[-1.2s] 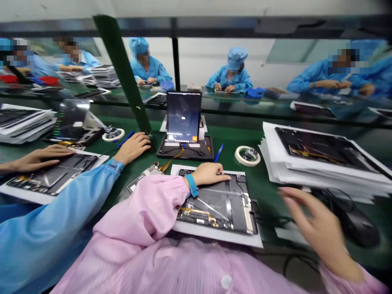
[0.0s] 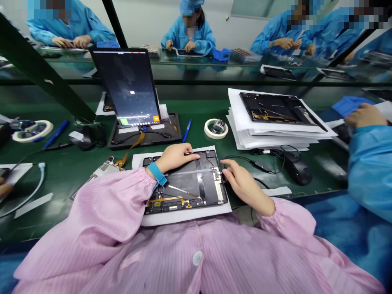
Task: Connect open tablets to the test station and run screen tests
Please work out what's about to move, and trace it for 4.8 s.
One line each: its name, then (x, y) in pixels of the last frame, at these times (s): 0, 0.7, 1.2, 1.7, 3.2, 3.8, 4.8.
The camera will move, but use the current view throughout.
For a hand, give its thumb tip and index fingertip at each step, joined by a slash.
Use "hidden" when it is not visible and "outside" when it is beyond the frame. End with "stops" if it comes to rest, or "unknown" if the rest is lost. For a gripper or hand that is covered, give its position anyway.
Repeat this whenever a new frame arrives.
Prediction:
blue marker: (187, 131) (187, 131) (187, 131) (187, 131) (227, 151) (234, 158) (184, 133)
black computer mouse: (298, 169) (298, 163) (301, 168) (304, 176) (304, 176) (304, 176) hidden
orange ribbon cable: (124, 158) (124, 158) (124, 158) (124, 158) (151, 173) (126, 169) (120, 163)
left hand: (200, 156)/(190, 156) (201, 156)/(192, 155) (202, 155)/(192, 154) (202, 156)/(191, 154) (162, 177)/(156, 175) (158, 178)/(160, 179) (156, 165)/(156, 166)
right hand: (224, 171)/(220, 164) (295, 161)/(301, 157) unknown

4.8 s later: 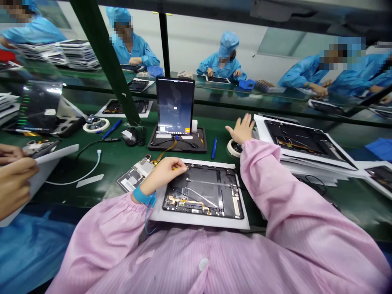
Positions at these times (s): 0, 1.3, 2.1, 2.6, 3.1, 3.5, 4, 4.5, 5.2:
open black tablet on a white sheet: (203, 190) (221, 113) (203, 116) stops
open black tablet on a white sheet: (53, 154) (53, 154) (94, 159) (78, 159) (194, 184) (218, 203) (209, 196) stops
roll of white masking tape: (235, 148) (235, 148) (235, 148) (235, 148) (235, 148) (235, 148) (235, 148) (235, 148) (212, 177)
orange ribbon cable: (160, 162) (171, 160) stops
left hand: (187, 169)/(185, 170) (161, 143)/(163, 145) (194, 190)/(190, 188) (194, 180)/(190, 179) (150, 153)/(167, 159) (171, 177)/(175, 174) (151, 132)/(153, 131) (199, 157)/(202, 155) (208, 179)/(211, 168)
right hand: (227, 123)/(235, 120) (231, 87)/(234, 86) (150, 147)/(155, 145) (135, 128)/(142, 134) (235, 144)/(235, 145) (239, 170)/(239, 172) (250, 173)/(240, 161) (237, 164)/(230, 160) (227, 182)/(222, 183)

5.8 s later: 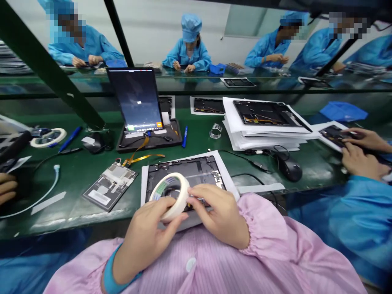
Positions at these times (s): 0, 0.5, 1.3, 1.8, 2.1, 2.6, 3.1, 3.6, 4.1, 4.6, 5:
blue marker: (185, 136) (185, 136) (185, 136) (185, 136) (185, 136) (185, 136) (185, 136) (185, 136) (185, 136) (185, 136) (194, 135)
roll of white masking tape: (170, 197) (168, 200) (157, 188) (160, 197) (163, 192) (205, 121) (215, 130) stops
left hand: (183, 213)/(179, 208) (177, 222)/(183, 207) (165, 205)/(168, 205) (167, 216)/(171, 221) (185, 216)/(195, 209) (214, 124)/(208, 129) (209, 145)/(209, 133) (169, 192)/(176, 176) (165, 196)/(174, 178) (166, 195)/(173, 179) (169, 194)/(173, 180)
right hand: (193, 199)/(187, 194) (196, 219)/(195, 225) (186, 207)/(191, 186) (179, 209)/(182, 217) (195, 204)/(201, 217) (269, 167)/(261, 172) (250, 170)/(250, 157) (187, 162)/(185, 145) (197, 150)/(195, 131) (196, 125)/(195, 125) (193, 135)/(195, 134)

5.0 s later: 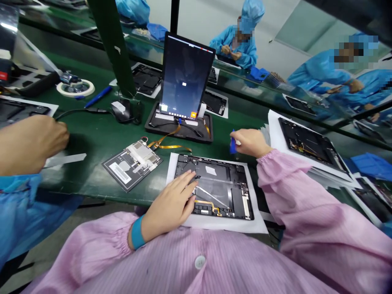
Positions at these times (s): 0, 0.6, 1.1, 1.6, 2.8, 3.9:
blue marker: (233, 143) (237, 164) (235, 163) (235, 163) (238, 162) (225, 142)
right hand: (229, 141)/(230, 141) (211, 157)/(219, 165) (212, 159)/(220, 170) (212, 160)/(220, 171) (215, 159)/(223, 170) (230, 135)/(224, 126)

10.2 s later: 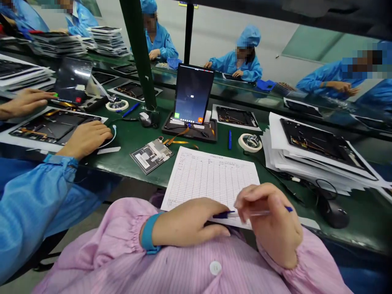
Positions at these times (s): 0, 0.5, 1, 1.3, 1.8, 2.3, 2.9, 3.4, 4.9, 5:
printed paper form: (213, 184) (214, 186) (217, 184) (226, 176) (215, 177) stops
clear ballpoint pen with blue end: (254, 213) (315, 210) (287, 178) (277, 166) (237, 154) (234, 154) (236, 156) (252, 161) stops
blue pen cap: (223, 215) (167, 179) (161, 186) (171, 185) (177, 189) (185, 181) (195, 181) (215, 181) (219, 183) (219, 183)
left hand: (224, 228)/(226, 219) (171, 182)/(171, 189) (171, 187)/(162, 194) (178, 189)/(169, 194) (180, 190)/(183, 182) (185, 182)/(187, 174) (191, 182)/(192, 179) (205, 185)/(212, 176) (207, 190)/(214, 180) (207, 190)/(213, 180)
right hand: (279, 194)/(255, 199) (289, 182)/(279, 180) unknown

